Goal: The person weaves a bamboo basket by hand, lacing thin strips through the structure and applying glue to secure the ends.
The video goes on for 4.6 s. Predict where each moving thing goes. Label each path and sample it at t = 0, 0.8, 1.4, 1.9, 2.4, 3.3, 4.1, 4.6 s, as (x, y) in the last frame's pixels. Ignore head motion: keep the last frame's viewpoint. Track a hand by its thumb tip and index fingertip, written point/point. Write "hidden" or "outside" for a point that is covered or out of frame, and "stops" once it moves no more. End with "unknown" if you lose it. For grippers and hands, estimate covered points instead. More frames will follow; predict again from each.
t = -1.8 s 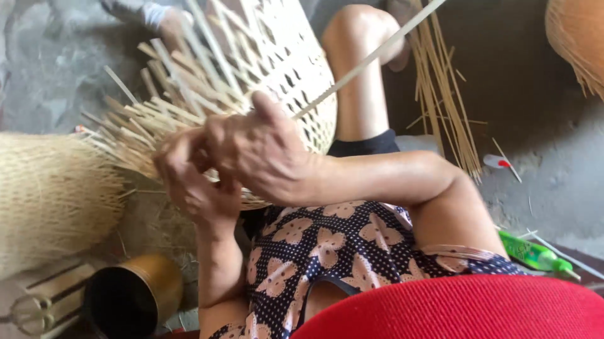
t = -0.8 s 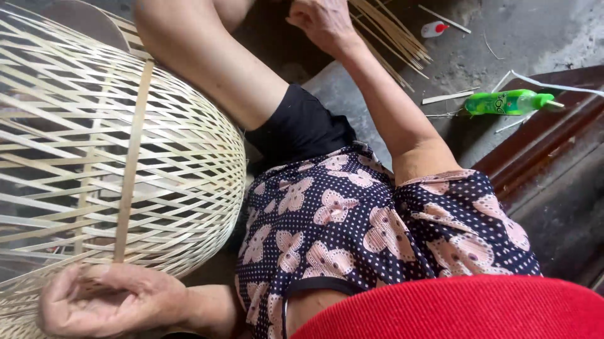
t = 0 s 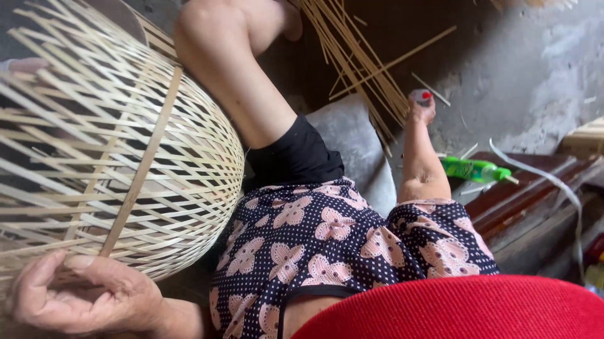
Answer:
open-weave bamboo basket: (127, 151) (96, 172) (101, 231) (80, 243) (76, 247) (74, 247) (88, 237) (123, 189)
small glue bottle with red nozzle: (422, 97) (419, 72) outside outside outside outside outside (379, 50)
left hand: (66, 264)/(55, 259) (51, 277)/(41, 269) (119, 237)/(84, 252) (124, 236)/(86, 261) (129, 234)/(76, 263) (127, 234)/(72, 260) (127, 231)/(91, 244) (71, 269)/(65, 258)
right hand: (405, 72)/(441, 72) (421, 23)/(438, 38) (215, 157)/(204, 116) (130, 215)/(77, 216) (120, 208)/(85, 219) (91, 220)/(69, 234) outside (378, 18)/(400, 6)

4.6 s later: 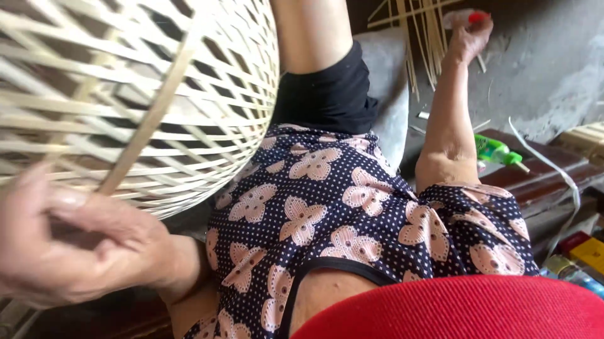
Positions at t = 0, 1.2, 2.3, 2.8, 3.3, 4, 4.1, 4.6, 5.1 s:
open-weave bamboo basket: (137, 99) (100, 188) hidden hidden (195, 84) (26, 252) (30, 243) (85, 202) (67, 214)
small glue bottle with red nozzle: (462, 20) hidden (473, 55) (482, 46) (482, 46) hidden hidden hidden hidden
left hand: (46, 197)/(37, 178) (81, 210)/outside unknown
right hand: outside outside (463, 46)/(489, 35) unknown

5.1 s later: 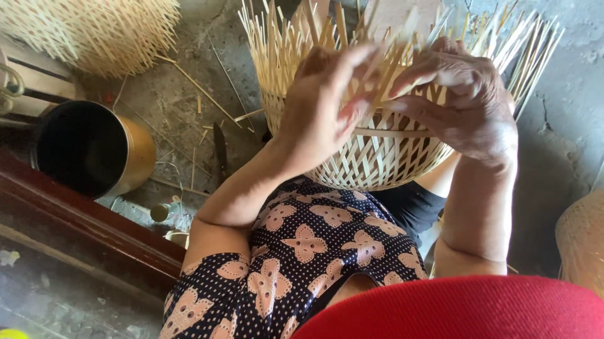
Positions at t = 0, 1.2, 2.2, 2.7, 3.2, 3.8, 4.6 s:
open-weave bamboo basket: (377, 104) (370, 98) (371, 100) (378, 103) (370, 99) (371, 98) (367, 92)
left hand: (368, 91)/(367, 71) (380, 107)/(382, 73) (380, 105)/(391, 79) (368, 91)/(382, 48) (364, 82)/(380, 41) (370, 116)/(364, 86) (377, 123)/(362, 94)
right hand: (396, 103)/(400, 83) (416, 91)/(424, 82) (400, 106)/(409, 99) (414, 100)/(426, 87) (368, 119)/(367, 112) (433, 105)/(433, 104) (391, 105)/(393, 98)

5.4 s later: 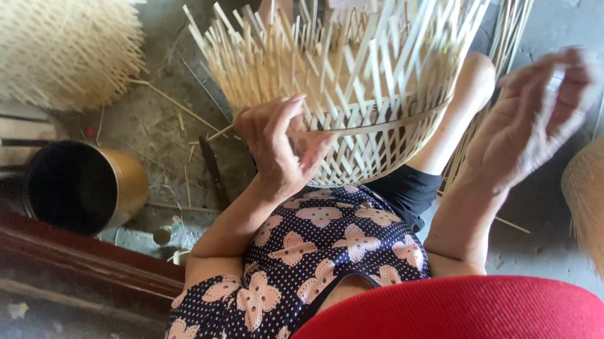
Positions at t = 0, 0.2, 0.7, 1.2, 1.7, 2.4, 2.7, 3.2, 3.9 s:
open-weave bamboo basket: (344, 94) (361, 94) (376, 98) (370, 96) (378, 94) (339, 91) (345, 86) (340, 87) (414, 68)
left hand: (335, 133)/(297, 100) (339, 126)/(321, 101) (352, 82)/(350, 34) (357, 69)/(361, 47) (372, 73)/(391, 33) (141, 46)/(126, 11) (160, 19)/outside outside outside
right hand: (530, 74)/(551, 60) (482, 81)/(487, 80) (383, 105)/(400, 82) (395, 64)/(400, 55) (388, 67)/(397, 61) (467, 68)/(482, 57) (466, 74)/(478, 66) (463, 74)/(470, 70) (489, 38)/(476, 44)

